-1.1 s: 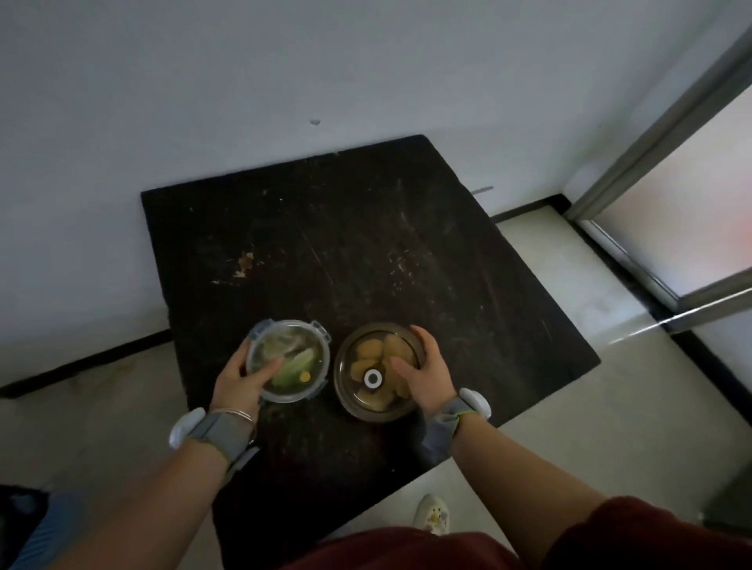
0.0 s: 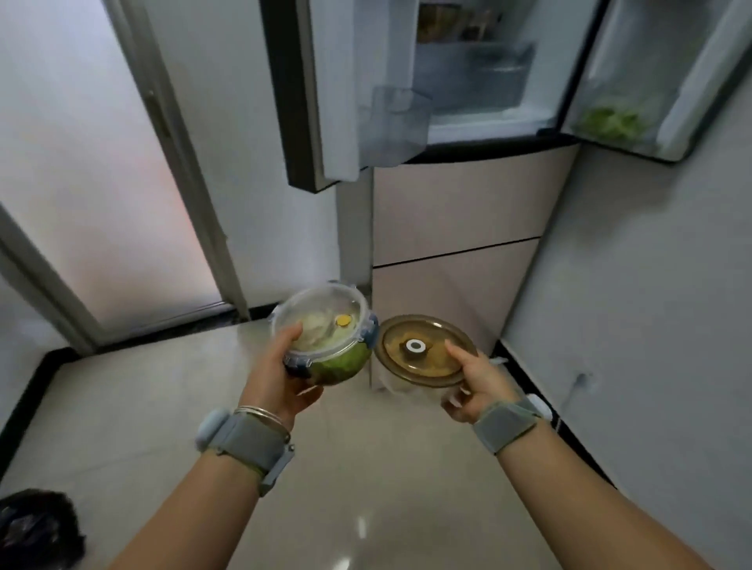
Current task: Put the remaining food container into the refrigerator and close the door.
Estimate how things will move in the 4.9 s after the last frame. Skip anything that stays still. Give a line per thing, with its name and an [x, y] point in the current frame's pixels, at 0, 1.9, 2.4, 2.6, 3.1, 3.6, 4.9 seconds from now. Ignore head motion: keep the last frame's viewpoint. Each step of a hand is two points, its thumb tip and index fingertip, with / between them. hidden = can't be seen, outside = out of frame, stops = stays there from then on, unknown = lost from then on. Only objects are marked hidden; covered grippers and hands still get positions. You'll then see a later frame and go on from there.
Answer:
clear container with blue clips and green vegetables: [325, 334] [414, 12] [426, 9] [451, 11] [451, 11] [451, 11] hidden
round food container with brown lid: [423, 356] [454, 16] [470, 19] [470, 19] [470, 19] [470, 19] hidden
left refrigerator door: [329, 94] [329, 94] [329, 94] [329, 94] [329, 94] [296, 31] outside
right refrigerator door: [658, 76] [658, 76] [658, 76] [658, 76] [658, 76] outside outside
left hand: [307, 327]/[314, 336] outside/[384, 20] outside/[407, 3] [460, 2]/[429, 2] [465, 90]/[448, 68] [447, 126]/[437, 118] outside
right hand: [439, 339]/[447, 341] [449, 4]/[453, 18] [488, 38]/[492, 28] [516, 38]/[519, 26] [576, 95]/[572, 91] [553, 116]/[554, 113] outside

